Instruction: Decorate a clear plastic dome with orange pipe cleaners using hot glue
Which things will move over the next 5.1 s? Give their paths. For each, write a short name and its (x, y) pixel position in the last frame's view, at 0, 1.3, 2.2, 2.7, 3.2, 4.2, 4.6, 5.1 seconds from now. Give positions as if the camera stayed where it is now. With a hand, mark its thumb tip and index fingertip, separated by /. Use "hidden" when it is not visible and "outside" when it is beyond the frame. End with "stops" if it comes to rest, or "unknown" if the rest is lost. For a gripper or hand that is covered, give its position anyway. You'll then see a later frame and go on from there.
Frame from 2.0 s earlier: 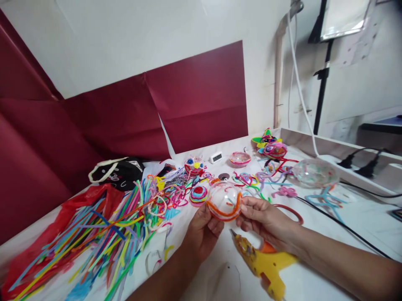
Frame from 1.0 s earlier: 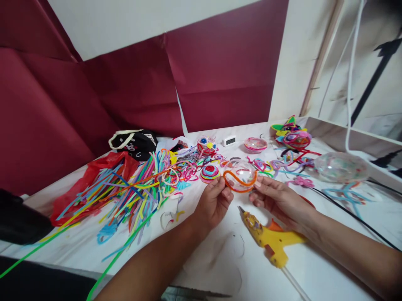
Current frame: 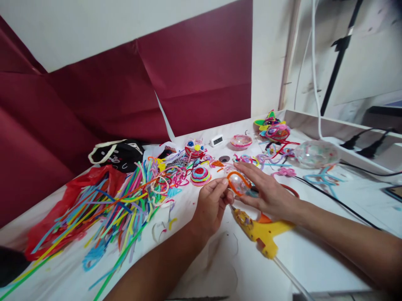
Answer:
clear plastic dome with orange pipe cleaner: (238, 182) (237, 184) (237, 184) (238, 186) (236, 185) (226, 176) stops
yellow hot glue gun: (260, 232) (260, 232) (260, 232) (260, 232) (260, 232) (259, 233) (258, 223) (260, 216)
left hand: (230, 180)/(230, 187) (229, 182)/(227, 185) (225, 181)/(221, 174) (227, 181)/(228, 173) (225, 181)/(223, 173) (217, 177)/(213, 173) (219, 178)/(215, 174) (223, 182)/(219, 176)
right hand: (240, 197)/(234, 167) (241, 197)/(234, 168) (241, 197)/(233, 169) (244, 201)/(232, 171) (244, 204)/(232, 168) (278, 235)/(258, 224) (275, 229)/(257, 212) (273, 227)/(258, 210)

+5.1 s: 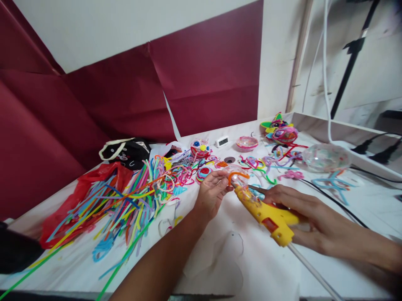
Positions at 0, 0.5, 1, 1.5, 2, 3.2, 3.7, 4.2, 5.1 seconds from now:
clear plastic dome with orange pipe cleaner: (236, 176) (236, 176) (235, 182) (232, 190) (235, 192) (237, 187) (238, 183) (237, 179) (239, 179)
yellow hot glue gun: (268, 217) (271, 215) (281, 200) (281, 188) (281, 191) (277, 201) (287, 200) (289, 199) hidden
left hand: (230, 181)/(226, 175) (230, 181)/(227, 175) (235, 183)/(235, 175) (230, 186)/(231, 179) (236, 189)/(235, 187) (239, 194)/(237, 192) (238, 188)/(236, 186) (234, 185)/(236, 181) (237, 189)/(238, 188)
right hand: (280, 228)/(265, 211) (281, 227)/(265, 209) (293, 216)/(274, 196) (288, 207)/(278, 196) (287, 208)/(278, 199) (289, 219)/(276, 206) (296, 218)/(279, 202) (295, 218)/(278, 199) unknown

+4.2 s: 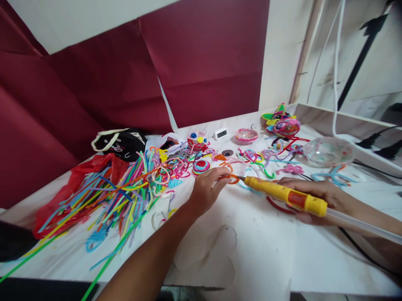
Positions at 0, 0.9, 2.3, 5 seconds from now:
yellow hot glue gun: (286, 196) hidden (282, 195) (281, 204)

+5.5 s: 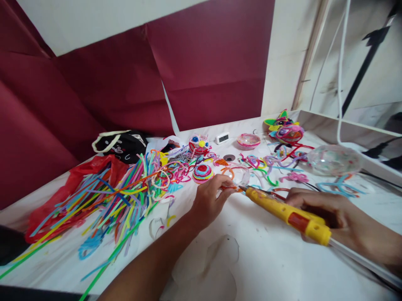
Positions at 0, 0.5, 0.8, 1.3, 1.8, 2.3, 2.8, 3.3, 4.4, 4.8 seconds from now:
clear plastic dome with orange pipe cleaner: (236, 178) (236, 178) (235, 177) (235, 177) (236, 177) (236, 176) (233, 176) (218, 174) (218, 179) (220, 178)
yellow hot glue gun: (288, 215) (290, 215) (289, 214) (288, 213) (289, 213) (292, 211) (296, 209) (270, 222) (268, 231) (268, 231)
left hand: (234, 190)/(232, 185) (233, 189)/(231, 184) (233, 188)/(230, 183) (233, 188)/(229, 181) (233, 187)/(227, 181) (232, 187)/(225, 180) (231, 183)/(219, 176) (221, 173)/(209, 170) (227, 179)/(219, 168) (228, 180)/(223, 171)
right hand: (299, 230)/(288, 214) (298, 230)/(286, 219) (298, 229)/(287, 219) (302, 231)/(285, 218) (303, 230)/(285, 215) (300, 228)/(287, 217) (299, 228)/(280, 208) (283, 231)/(274, 214) (238, 182)/(227, 176) (239, 182)/(228, 177)

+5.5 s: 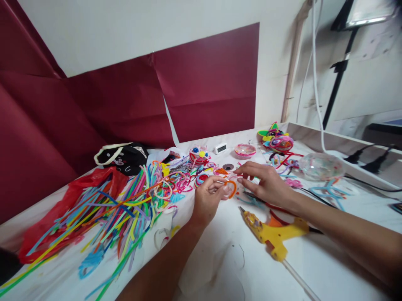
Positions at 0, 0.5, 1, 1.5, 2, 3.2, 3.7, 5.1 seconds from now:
right hand: (241, 179)/(233, 176) (247, 184)/(241, 181) (232, 183)/(227, 176) (232, 185)/(229, 179) (232, 187)/(229, 180) (232, 188)/(229, 182) (234, 188)/(229, 179) (236, 179)/(233, 171)

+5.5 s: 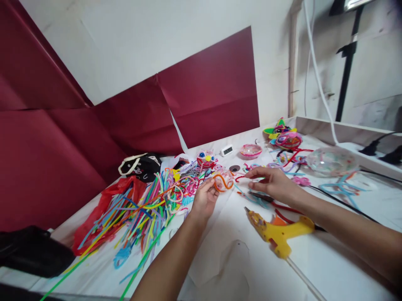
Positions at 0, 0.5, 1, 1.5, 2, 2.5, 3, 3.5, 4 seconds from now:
clear plastic dome with orange pipe cleaner: (223, 181) (232, 179) (232, 183) (232, 184) (232, 184) (232, 183) (231, 183) stops
left hand: (215, 181)/(213, 180) (218, 181)/(217, 180) (220, 187)/(219, 184) (221, 188)/(220, 185) (221, 190)/(218, 192) (220, 191)/(214, 191) (219, 191)/(215, 192) (220, 194)/(217, 194) (221, 195)/(219, 193)

